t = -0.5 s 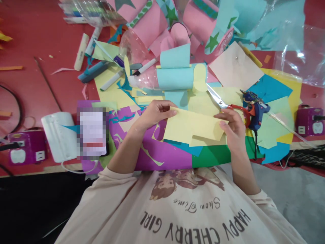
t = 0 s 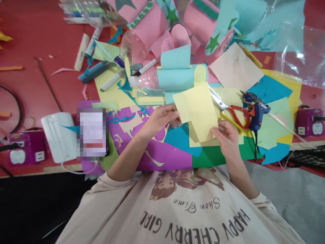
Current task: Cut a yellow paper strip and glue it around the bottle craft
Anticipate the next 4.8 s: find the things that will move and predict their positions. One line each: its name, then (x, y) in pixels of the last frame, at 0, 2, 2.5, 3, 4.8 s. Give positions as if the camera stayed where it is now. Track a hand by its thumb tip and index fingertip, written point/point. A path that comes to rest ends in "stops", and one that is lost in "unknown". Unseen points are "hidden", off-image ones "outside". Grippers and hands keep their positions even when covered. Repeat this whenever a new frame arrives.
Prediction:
notched pale yellow paper sheet: (198, 110) (191, 107) (191, 107) (190, 109) (195, 112)
scissors with red and yellow handles: (224, 108) hidden (204, 146) (202, 145) (201, 142)
left hand: (183, 112)/(180, 115) (177, 107)/(172, 119) (178, 108)/(172, 122) (180, 110)/(173, 123) (185, 116)/(175, 128)

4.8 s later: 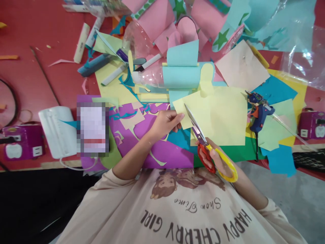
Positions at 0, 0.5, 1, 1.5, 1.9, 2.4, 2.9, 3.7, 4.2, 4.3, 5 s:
plastic bottle airplane craft with blue paper wings: (177, 77) (177, 77) (177, 77) (177, 77) (177, 77) (177, 77) (177, 77) (177, 74) (185, 77) (186, 77) (190, 85)
notched pale yellow paper sheet: (199, 110) (199, 111) (195, 113) (195, 118) (197, 121) (196, 121) (198, 125) (203, 146) stops
scissors with red and yellow handles: (204, 141) (204, 140) (202, 145) (203, 144) (202, 143) (202, 143) (220, 139) (227, 131) stops
blue hot glue gun: (261, 110) (261, 110) (261, 110) (261, 110) (261, 110) (261, 110) (261, 110) (261, 110) (262, 110) (268, 107) (265, 114)
pale yellow paper strip: hidden hidden hidden hidden hidden hidden (184, 122) (185, 134) stops
left hand: (190, 114)/(178, 127) (191, 113)/(179, 126) (182, 110)/(176, 120) (182, 113)/(177, 125) (189, 117)/(180, 127) (190, 116)/(180, 127) (187, 116)/(175, 124) (163, 87)/(155, 62) (173, 95)/(164, 76) (174, 96)/(164, 75) (175, 103)/(171, 82)
right hand: (208, 149)/(196, 147) (205, 149)/(195, 146) (204, 154)/(196, 152) (207, 154)/(194, 149) (205, 150)/(193, 147) (202, 151)/(193, 147) (213, 146)/(210, 136) (262, 126)/(261, 127) (255, 120)/(262, 118) (260, 119)/(268, 118) (241, 127)/(243, 122)

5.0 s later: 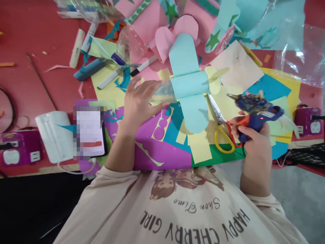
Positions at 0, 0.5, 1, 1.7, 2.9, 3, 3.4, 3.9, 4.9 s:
plastic bottle airplane craft with blue paper wings: (185, 86) (185, 88) (184, 87) (184, 87) (184, 87) (184, 86) (184, 87) (184, 85) (178, 79)
blue hot glue gun: (256, 112) (222, 108) (212, 107) (216, 106) (216, 107) (215, 108) (228, 107) (237, 103) (257, 108)
left hand: (171, 104)/(165, 84) (171, 106)/(165, 84) (171, 105)/(165, 85) (170, 104)/(165, 84) (171, 105)/(165, 85) (171, 105)/(165, 85) (172, 106)/(165, 85) (169, 103)/(164, 84) (161, 92)/(153, 75)
right hand: (236, 125)/(238, 121) (210, 115)/(211, 117) (201, 113)/(205, 120) (205, 114)/(210, 122) (205, 115)/(210, 124) (204, 115)/(208, 123) (215, 113)/(219, 124) (227, 109)/(226, 111) (194, 127)/(194, 128)

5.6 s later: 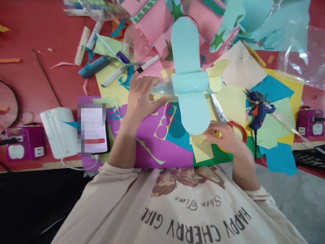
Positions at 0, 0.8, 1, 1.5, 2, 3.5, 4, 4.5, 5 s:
pale yellow paper strip: (188, 119) (196, 93) (193, 91) (194, 90) (193, 90) (194, 89) (195, 90) (194, 93) (194, 93)
left hand: (169, 96)/(163, 82) (172, 103)/(176, 89) (172, 103)/(177, 90) (171, 102)/(181, 93) (173, 103)/(182, 94) (174, 101)/(179, 93) (171, 99)/(183, 89) (193, 96)/(185, 80) (193, 93)/(184, 81)
right hand: (207, 134)/(204, 136) (208, 92)/(205, 89) (203, 90)/(199, 87) (208, 89)/(206, 83) (200, 106)/(190, 94) (195, 108)/(189, 93) (206, 98)/(213, 80) (199, 92)/(225, 66) (194, 93)/(225, 65)

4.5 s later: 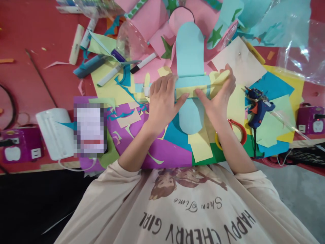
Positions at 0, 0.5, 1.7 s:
left hand: (191, 95)/(183, 78) (191, 92)/(181, 79) (181, 92)/(182, 78)
right hand: (197, 90)/(224, 63) (192, 92)/(223, 62) (203, 92)/(223, 66)

